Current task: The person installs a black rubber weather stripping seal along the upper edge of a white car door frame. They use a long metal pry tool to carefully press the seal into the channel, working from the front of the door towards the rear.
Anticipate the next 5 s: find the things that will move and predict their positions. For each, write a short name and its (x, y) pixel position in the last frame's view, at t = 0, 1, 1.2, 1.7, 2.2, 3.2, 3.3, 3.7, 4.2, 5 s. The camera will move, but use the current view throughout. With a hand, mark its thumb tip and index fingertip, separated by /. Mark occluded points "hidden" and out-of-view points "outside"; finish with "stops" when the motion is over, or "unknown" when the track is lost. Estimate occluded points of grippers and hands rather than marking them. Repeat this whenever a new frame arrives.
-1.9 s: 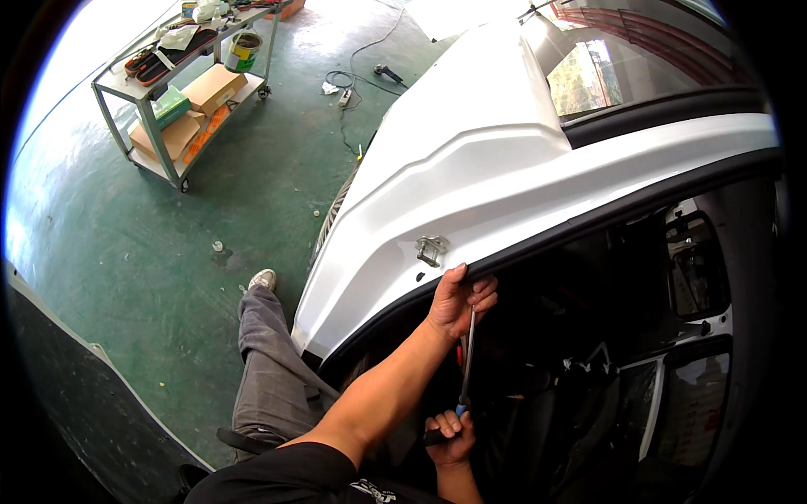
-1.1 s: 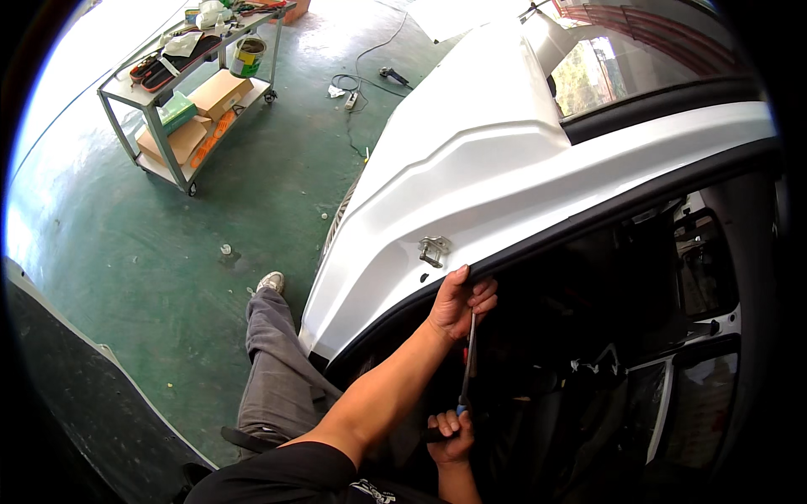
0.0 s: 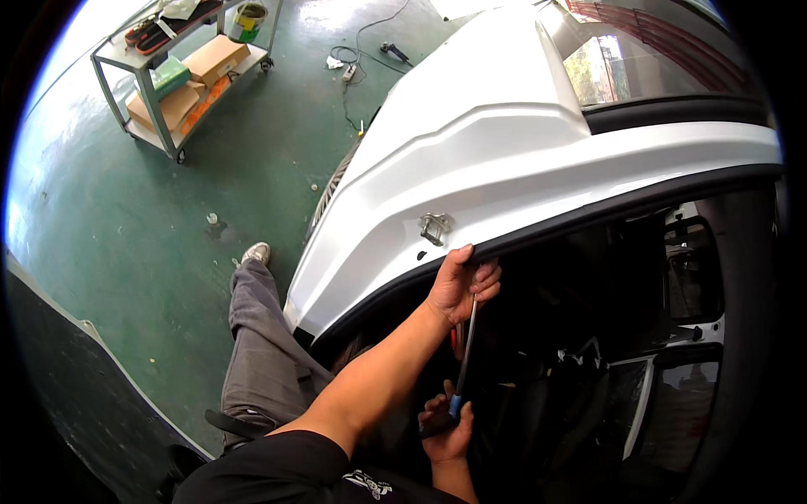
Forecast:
right hand: (467, 400)/(451, 386) (433, 402)/(446, 413) (441, 405)/(453, 417) (442, 405)/(455, 419) (434, 423)/(450, 414) (433, 447)/(450, 418) (427, 445)/(447, 417) (431, 445)/(447, 414) (430, 444)/(449, 415) (420, 440)/(442, 412)

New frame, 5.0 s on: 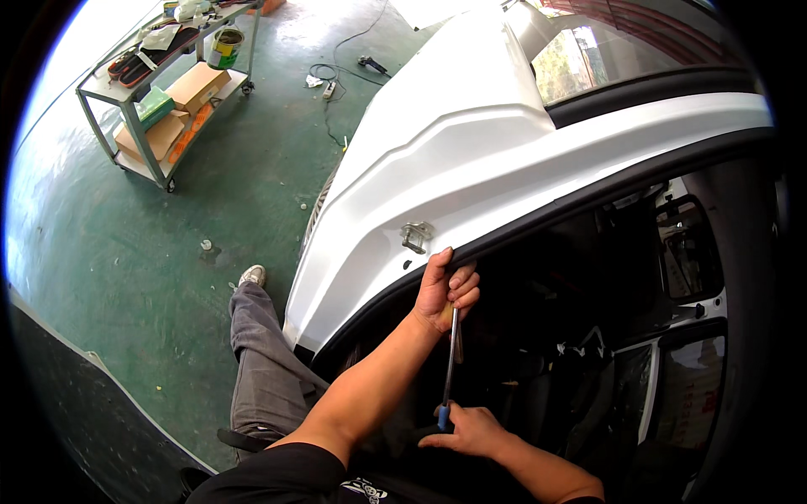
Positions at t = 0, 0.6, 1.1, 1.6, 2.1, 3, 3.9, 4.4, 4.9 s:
long metal pry rod with blue and black handle: (451, 359) (461, 355) (458, 357) (457, 357) (454, 359) (452, 356) (452, 356) (445, 341) (429, 326)
left hand: (445, 246)/(463, 263) (447, 245)/(468, 254) (448, 246)/(469, 252) (447, 246)/(468, 255) (446, 244)/(465, 260) (445, 244)/(460, 261) (439, 244)/(474, 248) (452, 319)/(467, 335) (437, 327)/(438, 344)
right hand: (422, 445)/(444, 415) (436, 441)/(454, 414) (432, 444)/(453, 416) (431, 443)/(454, 418) (429, 444)/(453, 416) (424, 441)/(450, 411) (426, 440)/(443, 405) (418, 434)/(435, 398) (401, 412)/(414, 395)

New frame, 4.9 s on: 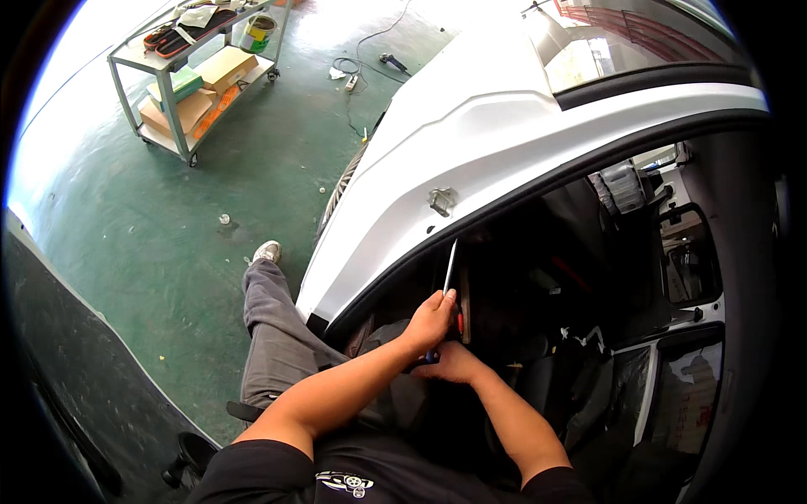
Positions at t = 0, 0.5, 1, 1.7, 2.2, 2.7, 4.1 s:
long metal pry rod with blue and black handle: (445, 292) (430, 293) (420, 296) stops
left hand: (453, 292)/(453, 310) (429, 333)/(414, 330) (420, 337)/(402, 330) (423, 357)/(401, 335) (419, 357)/(399, 336) (421, 348)/(403, 328) (417, 345)/(401, 325)
right hand: (414, 376)/(426, 363) (411, 354)/(420, 347) (435, 256)/(425, 261) (430, 265)/(419, 263) (429, 263)/(419, 263) (430, 256)/(422, 260) (422, 247)/(421, 266)

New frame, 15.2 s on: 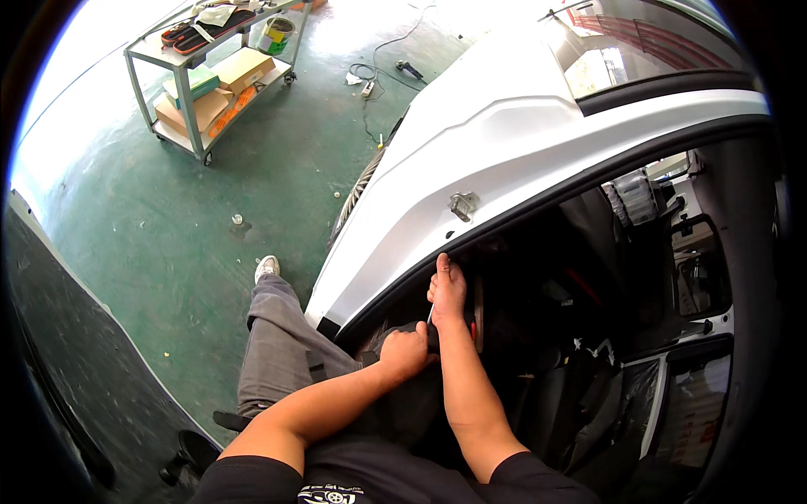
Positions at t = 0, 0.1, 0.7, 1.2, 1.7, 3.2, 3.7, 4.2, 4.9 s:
long metal pry rod with blue and black handle: (434, 304) (434, 303) (442, 305) (495, 302) (521, 300) (455, 304) (444, 308) (441, 305) (467, 307)
left hand: (435, 356)/(418, 335) (434, 356)/(418, 334) (443, 359)/(426, 337) (491, 381)/(476, 362) (524, 388)/(511, 368) (443, 377)/(438, 351) (434, 364)/(425, 344) (439, 369)/(423, 341) (457, 375)/(446, 350)
right hand: (444, 254)/(441, 273) (444, 254)/(442, 274) (448, 260)/(446, 273) (493, 300)/(488, 285) (524, 364)/(525, 376) (455, 319)/(447, 314) (459, 269)/(443, 278) (457, 261)/(446, 266) (479, 249)/(471, 245)

